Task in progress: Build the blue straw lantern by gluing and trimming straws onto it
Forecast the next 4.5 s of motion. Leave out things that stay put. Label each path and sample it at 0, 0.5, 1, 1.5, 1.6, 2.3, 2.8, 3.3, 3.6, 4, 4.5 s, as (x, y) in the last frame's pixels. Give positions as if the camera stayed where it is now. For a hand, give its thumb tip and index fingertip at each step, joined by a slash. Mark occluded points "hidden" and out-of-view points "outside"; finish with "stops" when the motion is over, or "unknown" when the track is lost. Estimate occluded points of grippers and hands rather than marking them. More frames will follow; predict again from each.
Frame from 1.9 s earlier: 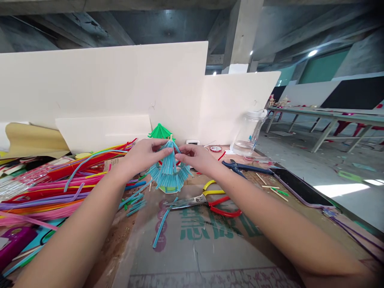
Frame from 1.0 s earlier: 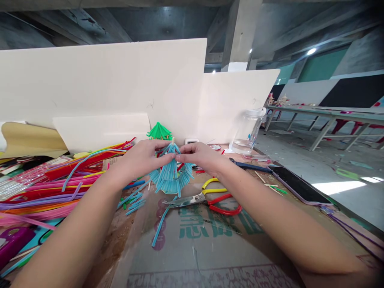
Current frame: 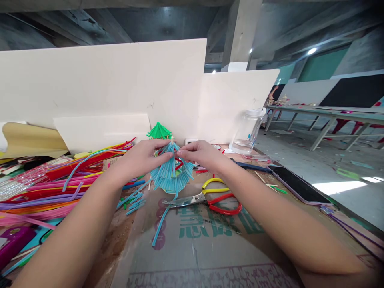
left hand: (175, 153)/(177, 150) (172, 150)/(175, 146) (169, 147)/(170, 141) (166, 141)/(162, 143) (167, 143)/(163, 149) (169, 145)/(168, 151) (163, 144)/(161, 149) (172, 146)/(171, 152) (170, 146)/(170, 152) (174, 145)/(171, 153) (171, 148)/(167, 154)
right hand: (176, 153)/(176, 160) (184, 144)/(188, 146) (187, 136)/(192, 145) (182, 142)/(187, 150) (182, 143)/(184, 149) (188, 144)/(196, 150) (196, 133)/(198, 138) (180, 151)/(178, 155) (179, 151)/(178, 156) (178, 151)/(178, 157) (208, 165)/(202, 167)

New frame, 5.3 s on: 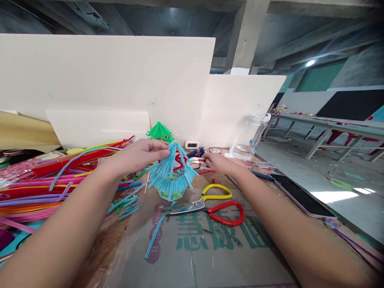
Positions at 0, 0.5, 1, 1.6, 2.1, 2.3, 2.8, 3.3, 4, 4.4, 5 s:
blue straw lantern: (172, 172) (174, 175) (175, 171) (171, 175) (190, 186) (188, 184) (186, 184) stops
small metal thread snips: (204, 161) (206, 130) (196, 139) (179, 129) (218, 159) (213, 163) (207, 162) (205, 165) (203, 167) stops
left hand: (173, 153)/(175, 158) (177, 157)/(175, 160) (173, 149)/(173, 153) (172, 165)/(171, 153) (206, 188)/(196, 172) (203, 185)/(195, 172) (199, 180)/(189, 173) (199, 181)/(191, 172) (198, 181)/(190, 172) (199, 180)/(192, 171) (199, 180)/(192, 170)
right hand: (205, 161)/(201, 163) (211, 133)/(205, 133) (198, 145)/(195, 139) (192, 134)/(187, 127) (226, 166)/(218, 157) (222, 166)/(212, 157) (220, 165)/(213, 158) (219, 165)/(210, 160) (218, 168)/(210, 162) (218, 166)/(210, 163) (217, 167)/(208, 159)

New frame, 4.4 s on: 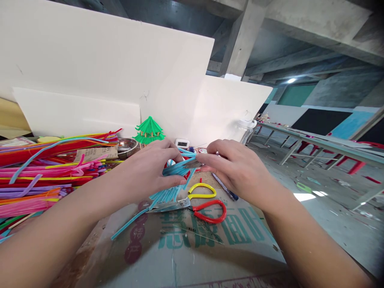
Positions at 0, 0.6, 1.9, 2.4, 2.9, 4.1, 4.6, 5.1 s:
blue straw lantern: (173, 181) (173, 182) (172, 182) (172, 182) (172, 182) (171, 180) (160, 165) (162, 167)
small metal thread snips: (194, 164) (196, 161) (190, 167) (190, 168) (190, 168) (196, 161) (195, 152) (195, 149)
left hand: (188, 178)/(181, 169) (187, 178)/(181, 167) (188, 180)/(183, 170) (187, 179)/(183, 170) (188, 180)/(184, 170) (188, 177)/(181, 169) (160, 144)/(153, 153) (165, 159)/(160, 157)
right hand: (208, 165)/(200, 161) (207, 166)/(198, 157) (205, 169)/(196, 163) (203, 171)/(195, 161) (204, 170)/(196, 164) (206, 166)/(199, 151) (201, 157)/(196, 151) (202, 153)/(197, 146)

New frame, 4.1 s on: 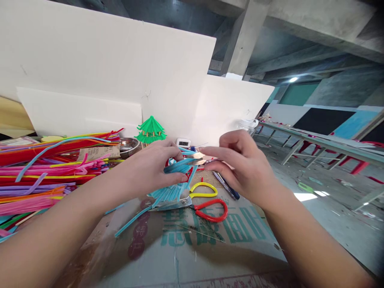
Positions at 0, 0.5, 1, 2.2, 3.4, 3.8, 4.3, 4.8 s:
blue straw lantern: (174, 179) (163, 164) (164, 166) (173, 174) stops
small metal thread snips: (199, 160) (197, 151) (197, 149) (187, 168) (186, 168) (185, 170) stops
left hand: (191, 176)/(183, 168) (163, 143)/(156, 152) (168, 158)/(163, 156) (185, 160)/(177, 170) (186, 159)/(179, 168) stops
right hand: (209, 165)/(202, 151) (203, 156)/(198, 151) (204, 153)/(200, 145) (196, 171)/(192, 166) stops

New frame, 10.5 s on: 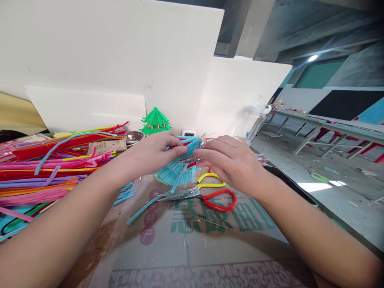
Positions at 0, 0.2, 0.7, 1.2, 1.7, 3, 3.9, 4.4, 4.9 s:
blue straw lantern: (178, 165) (178, 165) (179, 165) (172, 158) (175, 160) (180, 163) stops
small metal thread snips: (190, 159) (192, 157) (191, 159) (202, 142) (197, 149) (195, 153) stops
left hand: (190, 149)/(186, 157) (189, 148)/(186, 157) (191, 149)/(187, 160) (179, 147)/(172, 153) (181, 144)/(175, 153) (186, 153)/(183, 160) stops
right hand: (201, 163)/(196, 157) (201, 161)/(196, 155) (201, 162)/(197, 160) (209, 152)/(205, 137) (207, 156)/(200, 145) (207, 158)/(202, 149) (211, 157)/(203, 153) (210, 159)/(203, 153) (207, 160)/(204, 155)

